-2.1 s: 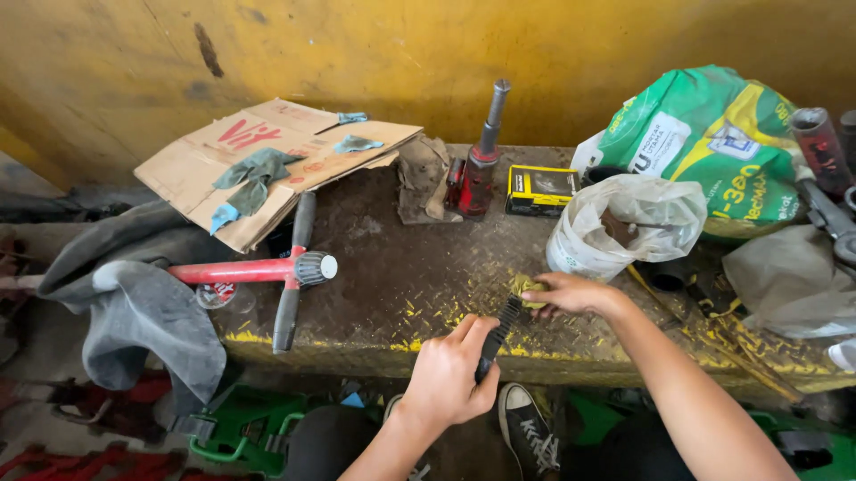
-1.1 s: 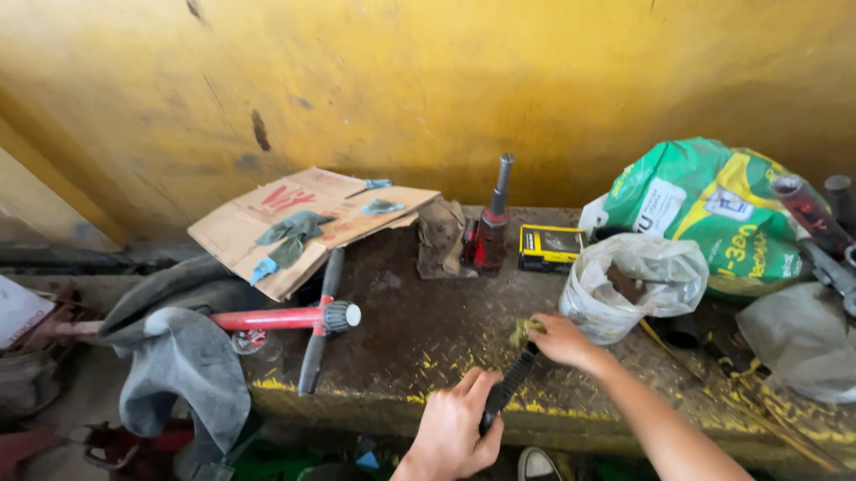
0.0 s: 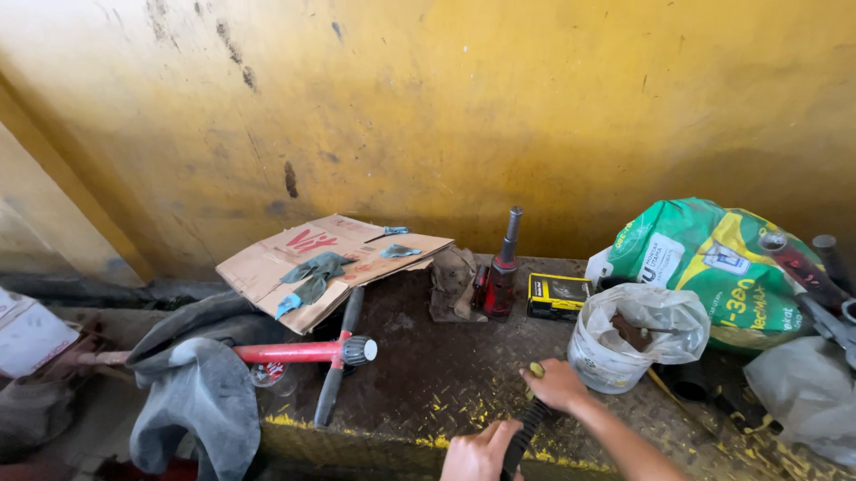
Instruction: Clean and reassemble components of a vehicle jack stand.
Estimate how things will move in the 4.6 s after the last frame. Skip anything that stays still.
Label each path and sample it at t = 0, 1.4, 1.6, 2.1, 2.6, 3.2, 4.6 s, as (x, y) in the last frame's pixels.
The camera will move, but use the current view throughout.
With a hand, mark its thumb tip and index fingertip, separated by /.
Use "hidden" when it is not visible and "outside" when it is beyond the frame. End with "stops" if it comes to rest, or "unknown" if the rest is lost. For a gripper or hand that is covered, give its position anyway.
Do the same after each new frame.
black toothed jack stand ratchet bar: (524, 434) (521, 434) (520, 430) (518, 429) (513, 423) (489, 408) (492, 410)
yellow and blue wiping rag: (535, 371) (529, 371) (531, 360) (511, 386) (498, 420) (472, 399) (480, 404)
left hand: (510, 463)/(512, 425) (510, 467)/(513, 424) (510, 465)/(512, 417) (505, 459)/(508, 416) (501, 447)/(491, 403) (473, 418)/(456, 381) (483, 423)/(469, 376)
right hand: (522, 372)/(532, 389) (517, 375)/(529, 371) (521, 369)/(537, 355) (516, 376)/(517, 379) (497, 406)/(485, 420) (481, 397)/(479, 400) (485, 401)/(477, 394)

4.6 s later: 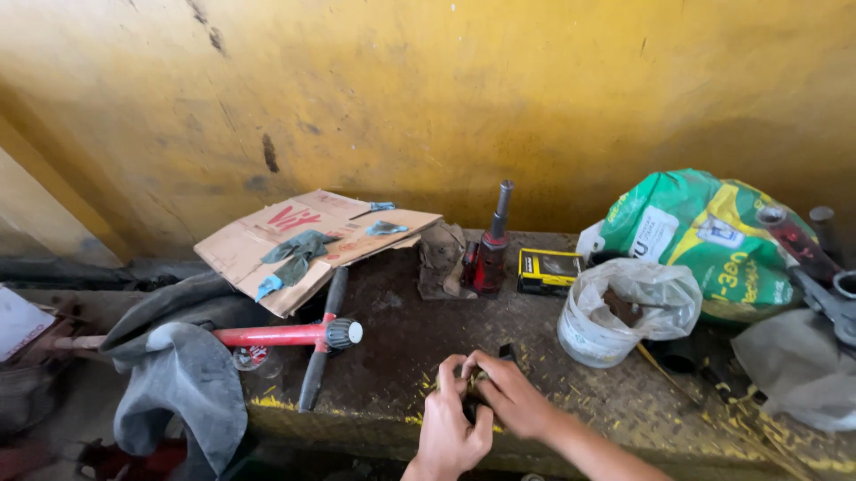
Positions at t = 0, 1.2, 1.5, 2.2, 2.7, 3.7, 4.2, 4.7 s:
black toothed jack stand ratchet bar: (486, 390) (502, 405) (505, 405) (503, 393) (504, 389) (506, 338) (507, 340) (512, 349)
yellow and blue wiping rag: (473, 383) (482, 398) (487, 404) (485, 376) (499, 370) (524, 341) (533, 345) (525, 338)
left hand: (476, 403)/(462, 356) (496, 429)/(477, 357) (501, 424)/(471, 353) (514, 406)/(462, 340) (513, 397)/(470, 345) (512, 317)/(504, 310) (517, 320)/(506, 320) (522, 335)/(513, 333)
right hand: (479, 381)/(470, 373) (478, 384)/(468, 392) (475, 374)/(465, 372) (488, 355)/(484, 370) (492, 337)/(493, 347) (520, 346)/(517, 333) (519, 341)/(515, 336) (514, 349)/(511, 339)

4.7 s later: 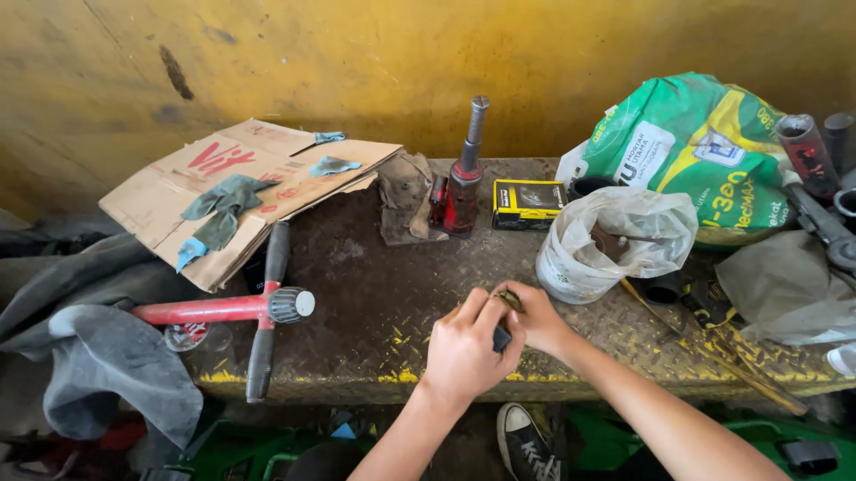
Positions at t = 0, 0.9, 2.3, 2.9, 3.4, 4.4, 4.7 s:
black toothed jack stand ratchet bar: (502, 334) (504, 345) (511, 350) (513, 356) (511, 354) (443, 294) (425, 291)
yellow and blue wiping rag: (510, 301) hidden (518, 288) (512, 310) (515, 296) (488, 286) (491, 300)
left hand: (513, 316)/(502, 313) (534, 359)/(517, 355) (524, 399)/(518, 381) (532, 410)/(524, 392) (522, 407)/(514, 391) (408, 268)/(414, 267) (371, 266)/(381, 271)
right hand: (497, 313)/(494, 302) (513, 342)/(509, 311) (529, 284)/(527, 273) (510, 281)/(507, 294) (523, 267)/(526, 280) (487, 293)/(492, 285) (487, 293)/(485, 301)

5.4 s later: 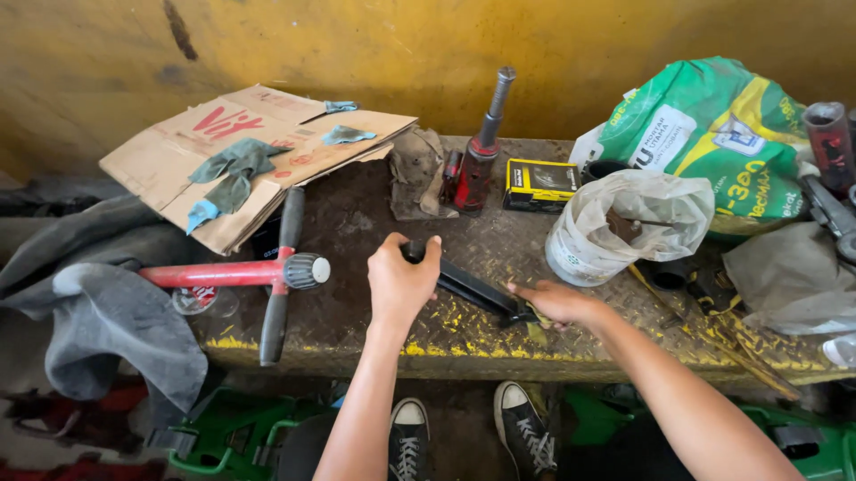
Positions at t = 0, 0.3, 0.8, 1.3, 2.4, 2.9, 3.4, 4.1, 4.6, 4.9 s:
black toothed jack stand ratchet bar: (467, 285) (468, 286) (465, 286) (486, 284) (481, 286) (466, 278) (459, 272) (478, 277) (497, 282) (510, 300)
yellow and blue wiping rag: (536, 314) (536, 314) hidden hidden (508, 276) (482, 258) (475, 259) (479, 254) (509, 257) (527, 259)
left hand: (437, 236)/(421, 254) (438, 245)/(421, 270) (435, 247)/(421, 265) (469, 247)/(458, 267) (466, 257)/(440, 262) (471, 271)/(436, 267) (459, 259)/(435, 267) (492, 272)/(468, 263) (514, 266)/(485, 265) (536, 285)/(502, 280)
right hand: (510, 284)/(535, 307) (520, 274)/(539, 305) (497, 274)/(488, 276) (491, 259)/(477, 265) (516, 254)/(527, 276) (497, 274)/(488, 256) (486, 267)/(481, 256) (493, 252)/(492, 253) (507, 255)/(505, 265) (540, 256)/(529, 270)

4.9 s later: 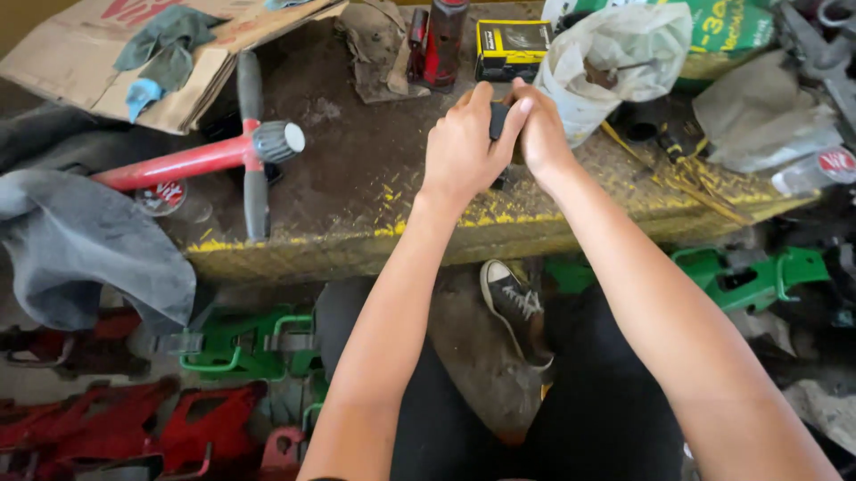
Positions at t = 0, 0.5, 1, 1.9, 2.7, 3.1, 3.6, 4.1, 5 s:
black toothed jack stand ratchet bar: (500, 131) (477, 162) (491, 141) (501, 148) (521, 153) (523, 157) (518, 141) (516, 127) (482, 107)
yellow and blue wiping rag: (510, 100) (488, 119) (504, 116) (500, 144) (550, 131) (573, 135) (569, 111) (502, 113) (484, 131)
left hand: (527, 106)/(490, 112) (500, 139)/(475, 115) (510, 120)/(489, 128) (512, 135)/(492, 143) (543, 155)/(544, 144) (547, 178)/(553, 135) (533, 170)/(528, 111) (526, 148)/(502, 115) (482, 92)/(477, 66)
right hand: (523, 94)/(512, 113) (466, 115)/(483, 145) (492, 102)/(488, 105) (522, 116)/(502, 141) (527, 120)/(525, 122) (542, 127)/(544, 135) (579, 90)/(566, 88) (530, 129)/(513, 117) (486, 140)/(482, 127)

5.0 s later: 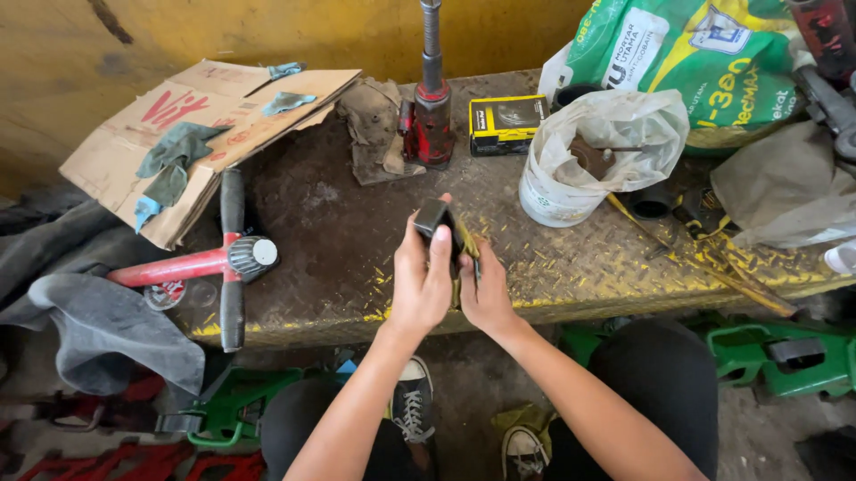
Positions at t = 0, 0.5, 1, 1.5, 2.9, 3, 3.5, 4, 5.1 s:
black toothed jack stand ratchet bar: (444, 240) (450, 253) (452, 248) (440, 248) (390, 254) (387, 252) (379, 258) (389, 257) (422, 278)
yellow and blue wiping rag: (464, 244) (520, 212) (489, 236) (475, 245) (493, 241) (484, 250) (465, 274) (464, 267) (469, 258)
left hand: (442, 229)/(442, 201) (450, 232)/(452, 210) (451, 239)/(449, 204) (437, 239)/(435, 209) (344, 212)/(355, 231) (329, 217)/(349, 230) (323, 225)/(341, 234) (345, 234)/(357, 244) (467, 265)/(446, 257)
right hand: (465, 254)/(463, 239) (498, 253)/(513, 210) (477, 257)/(502, 229) (472, 279)/(466, 247) (500, 247)/(495, 236) (491, 247)/(473, 251) (472, 265)/(461, 282) (483, 241)/(454, 249) (467, 289)/(464, 256)

